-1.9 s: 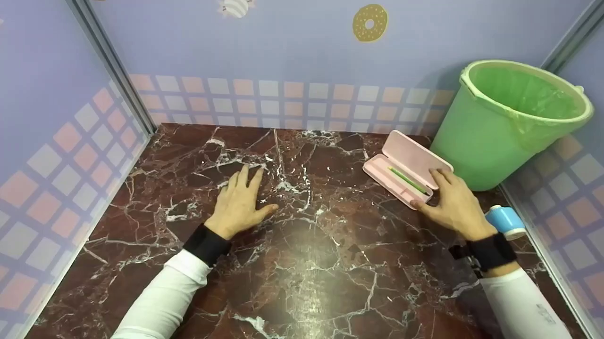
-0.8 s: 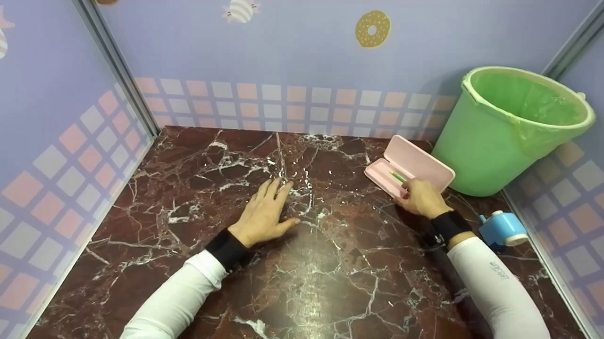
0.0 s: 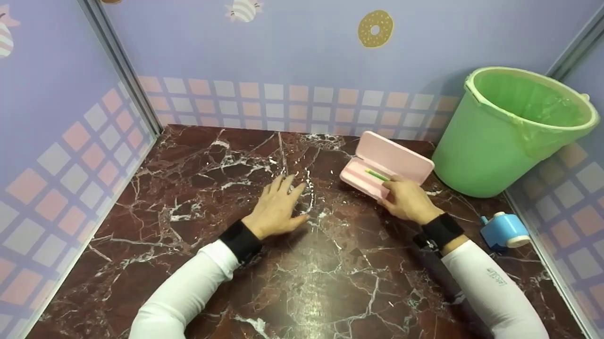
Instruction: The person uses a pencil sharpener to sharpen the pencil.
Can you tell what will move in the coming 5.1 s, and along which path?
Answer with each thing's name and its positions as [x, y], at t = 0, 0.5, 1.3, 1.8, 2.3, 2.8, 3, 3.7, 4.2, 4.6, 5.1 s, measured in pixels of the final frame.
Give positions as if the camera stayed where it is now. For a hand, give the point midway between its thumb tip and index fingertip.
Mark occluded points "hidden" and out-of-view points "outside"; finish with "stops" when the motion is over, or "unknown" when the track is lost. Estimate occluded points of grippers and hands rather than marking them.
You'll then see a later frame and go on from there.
pink pencil case: [386, 169] [355, 181] [315, 197] [306, 204] stops
green pencil: [379, 176] [348, 188] [315, 206] [309, 213] [311, 213] [314, 208] [314, 207] [318, 204] [318, 197] [315, 202] [312, 206]
left hand: [303, 196] [322, 188] [302, 202] [296, 205] [293, 211] [291, 209] [292, 207] [304, 205] [299, 204] stops
right hand: [379, 195] [351, 207] [319, 224] [313, 230] [314, 227] [351, 207] [375, 198] [420, 187] [454, 189] [475, 192] [490, 204]

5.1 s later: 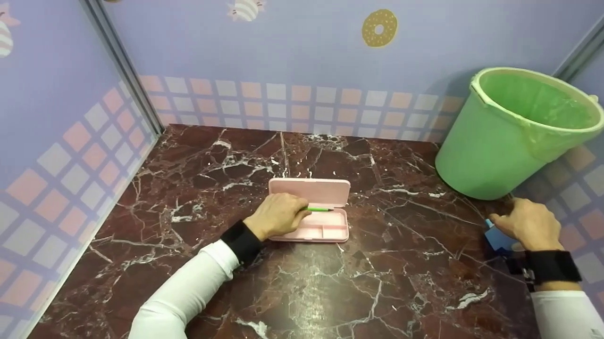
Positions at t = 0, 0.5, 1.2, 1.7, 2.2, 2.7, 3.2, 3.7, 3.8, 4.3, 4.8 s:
blue crank pencil sharpener: [502, 235] [503, 232] [501, 233] [497, 231] [467, 218] [420, 212] [384, 212] [378, 216] [377, 217] [382, 217] [385, 219]
right hand: [495, 206] [494, 219] [498, 223] [493, 222] [458, 207] [413, 200] [378, 200] [373, 203] [373, 204] [367, 201] [379, 210]

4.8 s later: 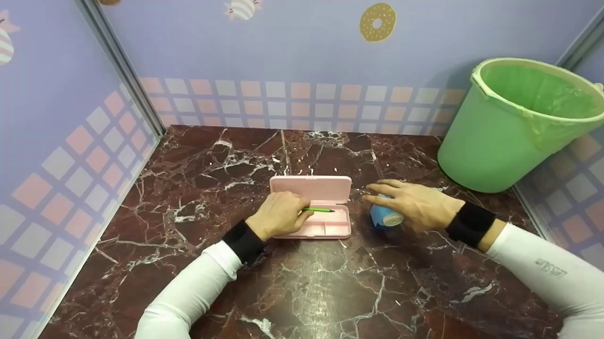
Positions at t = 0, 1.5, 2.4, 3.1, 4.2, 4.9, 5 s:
green pencil: [316, 209] [326, 202] [349, 213] [358, 211] [361, 210] stops
left hand: [304, 210] [309, 204] [333, 215] [344, 212] [344, 211] [352, 213] [352, 212]
right hand: [380, 205] [371, 212] stops

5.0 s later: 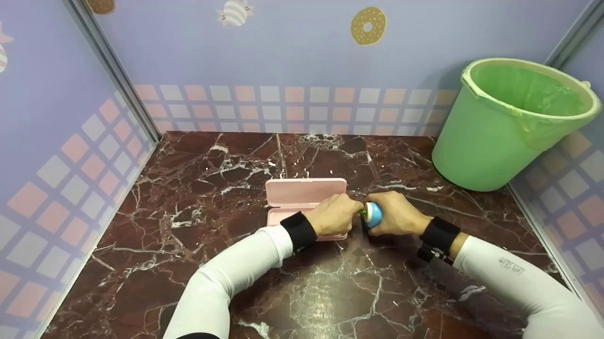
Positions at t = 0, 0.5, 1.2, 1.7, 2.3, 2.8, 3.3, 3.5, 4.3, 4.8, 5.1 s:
green pencil: [361, 213] [359, 212] hidden hidden hidden hidden hidden hidden hidden hidden [329, 204]
blue crank pencil sharpener: [374, 217] [372, 215] [387, 217] stops
left hand: [348, 214] [348, 212] [382, 216] stops
right hand: [366, 217] [364, 216] [400, 225] [399, 229] [409, 227] [413, 222] [408, 208] [405, 199] [402, 216] [398, 228] [398, 232]

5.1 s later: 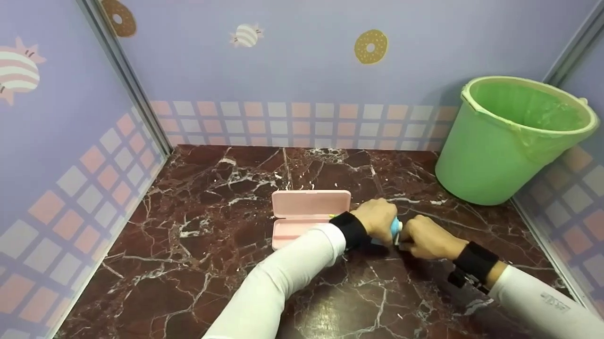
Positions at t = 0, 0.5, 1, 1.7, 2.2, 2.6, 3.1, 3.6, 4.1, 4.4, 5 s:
right hand: [402, 245] [410, 243] [415, 233] [409, 211] [406, 224] [406, 229] [403, 237] [402, 244] [404, 244] [406, 243] [416, 234]

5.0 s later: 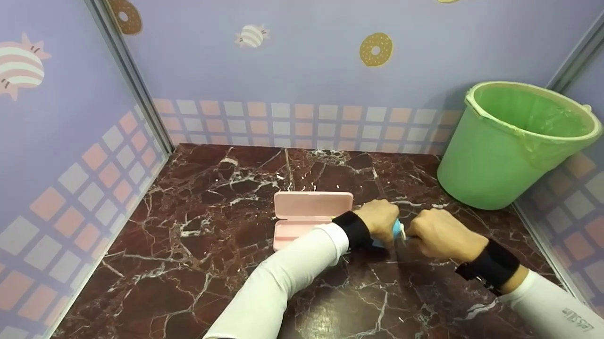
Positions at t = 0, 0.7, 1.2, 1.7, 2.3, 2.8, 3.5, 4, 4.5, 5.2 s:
right hand: [418, 237] [408, 213] [408, 224] [404, 233] [401, 247] [404, 251] [412, 235] [409, 223] unknown

